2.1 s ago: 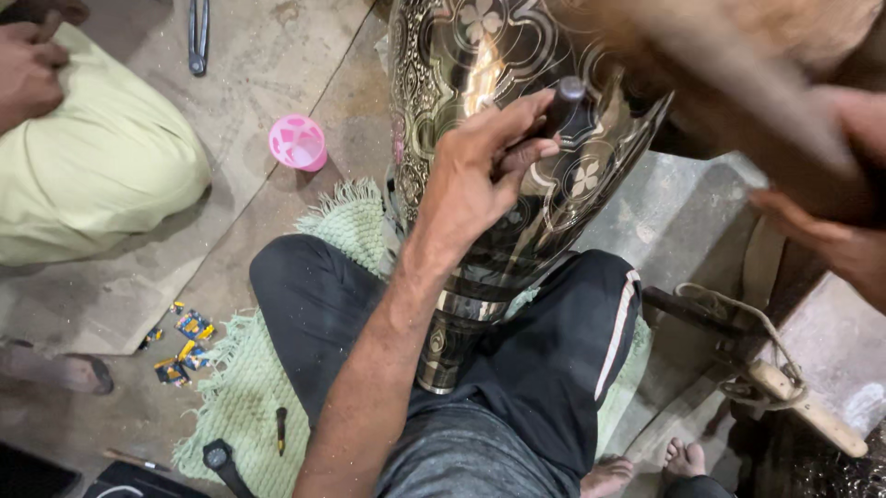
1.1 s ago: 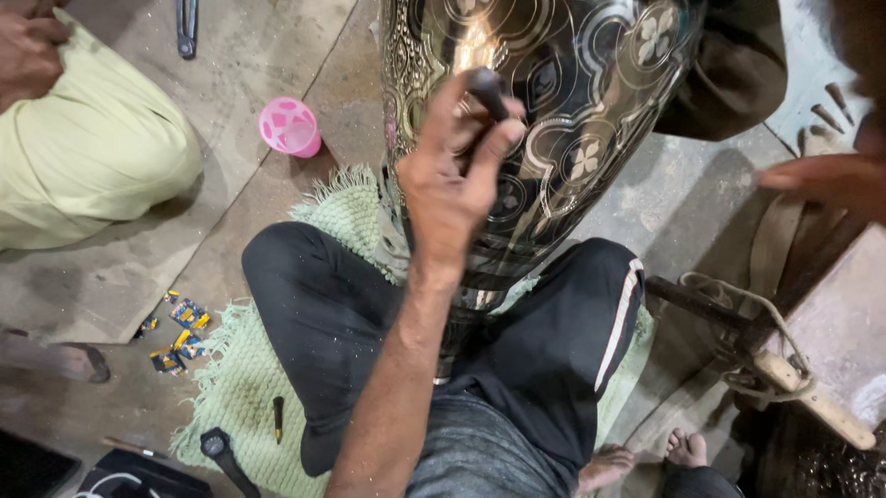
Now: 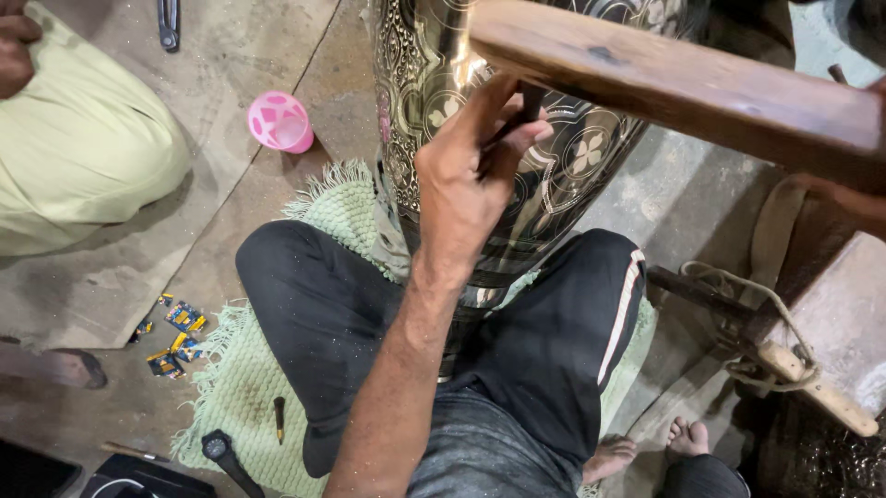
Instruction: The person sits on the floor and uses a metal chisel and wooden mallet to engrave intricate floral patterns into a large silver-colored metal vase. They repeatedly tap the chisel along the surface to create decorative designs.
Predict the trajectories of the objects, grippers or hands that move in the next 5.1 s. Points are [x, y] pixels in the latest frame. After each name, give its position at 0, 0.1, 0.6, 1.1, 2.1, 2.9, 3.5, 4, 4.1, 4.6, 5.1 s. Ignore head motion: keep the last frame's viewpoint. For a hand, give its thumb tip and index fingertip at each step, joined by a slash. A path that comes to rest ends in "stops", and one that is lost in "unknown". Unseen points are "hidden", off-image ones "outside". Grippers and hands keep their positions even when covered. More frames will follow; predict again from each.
dark metal chisel: [529, 107] [526, 104] [517, 115] [508, 124] [493, 162] [492, 184] [516, 156] [475, 174] [419, 102] [659, 85] [658, 147]
wooden mallet stick: [692, 90] [758, 73] [657, 86] [635, 97] [614, 132] [627, 156] [607, 183] [610, 160] [661, 124] [732, 255] [699, 260]
left hand: [534, 123]/[522, 75] [534, 124]/[520, 76] [521, 125]/[516, 95] [520, 141]/[504, 111] [511, 153]/[500, 141] [513, 168]/[499, 137] [547, 169]/[534, 146] [501, 138]/[472, 115] [471, 107]/[425, 75] [632, 112]/[699, 53] [618, 140]/[696, 129]
right hand: [740, 160]/[764, 102] [739, 160]/[765, 101] [741, 159]/[765, 98] [739, 172]/[762, 114] [732, 171]/[745, 117] [730, 164]/[749, 145] [755, 198]/[756, 167] [769, 204]/[793, 177] [759, 209]/[802, 164] [671, 320]/[673, 304] [629, 319]/[646, 302]

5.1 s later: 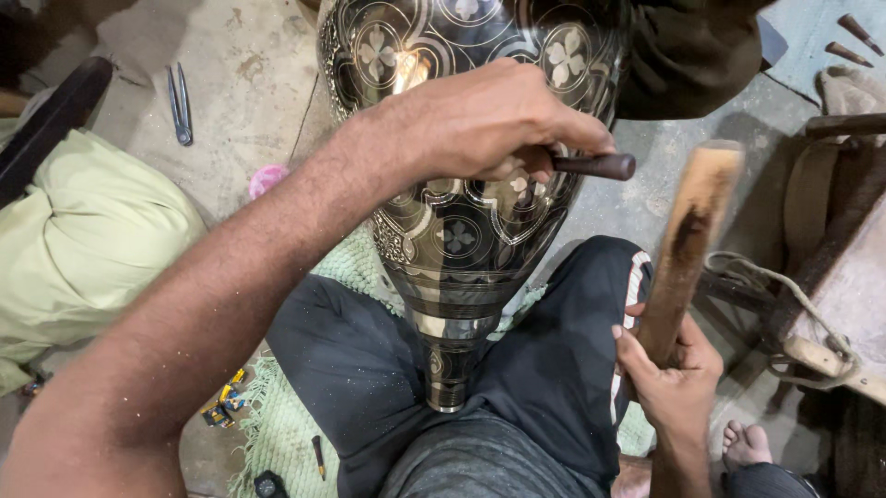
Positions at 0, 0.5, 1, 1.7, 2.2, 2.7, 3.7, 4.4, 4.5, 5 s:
dark metal chisel: [579, 165] [586, 175] [576, 182] [569, 175] [575, 174] [569, 165] [555, 144] [522, 128] [522, 123] [509, 125]
wooden mallet stick: [682, 263] [696, 262] [749, 271] [704, 239] [673, 237] [776, 254] [770, 190] [754, 90] [796, 97] [710, 68]
left hand: [542, 164]/[608, 143] [557, 154]/[613, 161] [548, 164]/[599, 169] [534, 167]/[594, 162] [529, 166]/[596, 152] [530, 163]/[593, 140] [534, 162]/[568, 125] [496, 151]/[525, 101] [509, 160]/[522, 104] [503, 152]/[505, 103]
right hand: [620, 332]/[635, 313] [616, 308]/[635, 303] [623, 295]/[643, 293] [627, 296]/[649, 294] [641, 293]/[665, 291] [653, 284]/[677, 282] [695, 227]/[726, 232] [752, 170]/[767, 146] [747, 161]/[762, 134] [733, 135]/[745, 104]

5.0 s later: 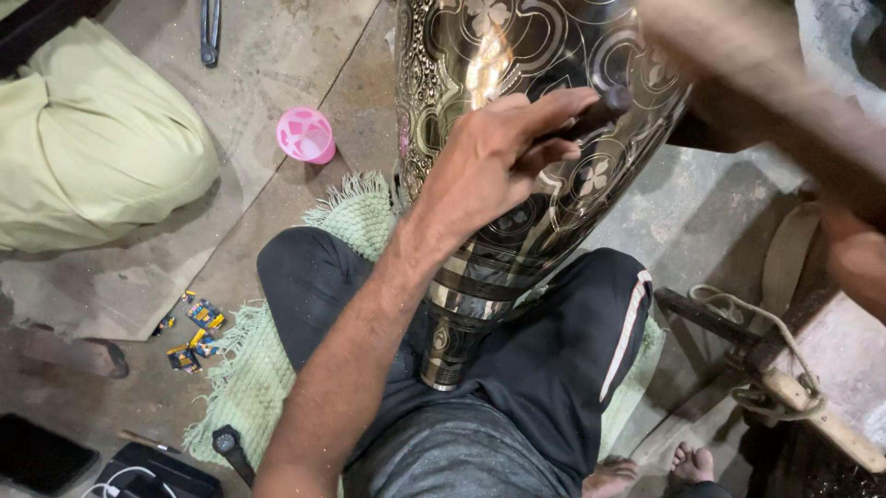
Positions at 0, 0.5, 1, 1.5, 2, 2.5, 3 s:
dark metal chisel: [581, 122] [572, 112] [551, 108] [530, 110] [515, 128] [503, 146] [490, 200]
wooden mallet stick: [782, 111] [840, 111] [704, 80] [709, 74] [608, 88] [570, 98] [541, 156]
left hand: [565, 147]/[588, 98] [545, 138]/[571, 87] [546, 131]/[550, 85] [539, 133]/[532, 102] [536, 139]/[529, 115] [528, 155]/[522, 138] [511, 174]/[498, 158]
right hand: [786, 178]/[807, 153] [780, 148]/[798, 118] [775, 126]/[793, 95] [765, 123]/[783, 83] [772, 145]/[751, 79] [739, 131]/[716, 97] [712, 147]/[715, 124]

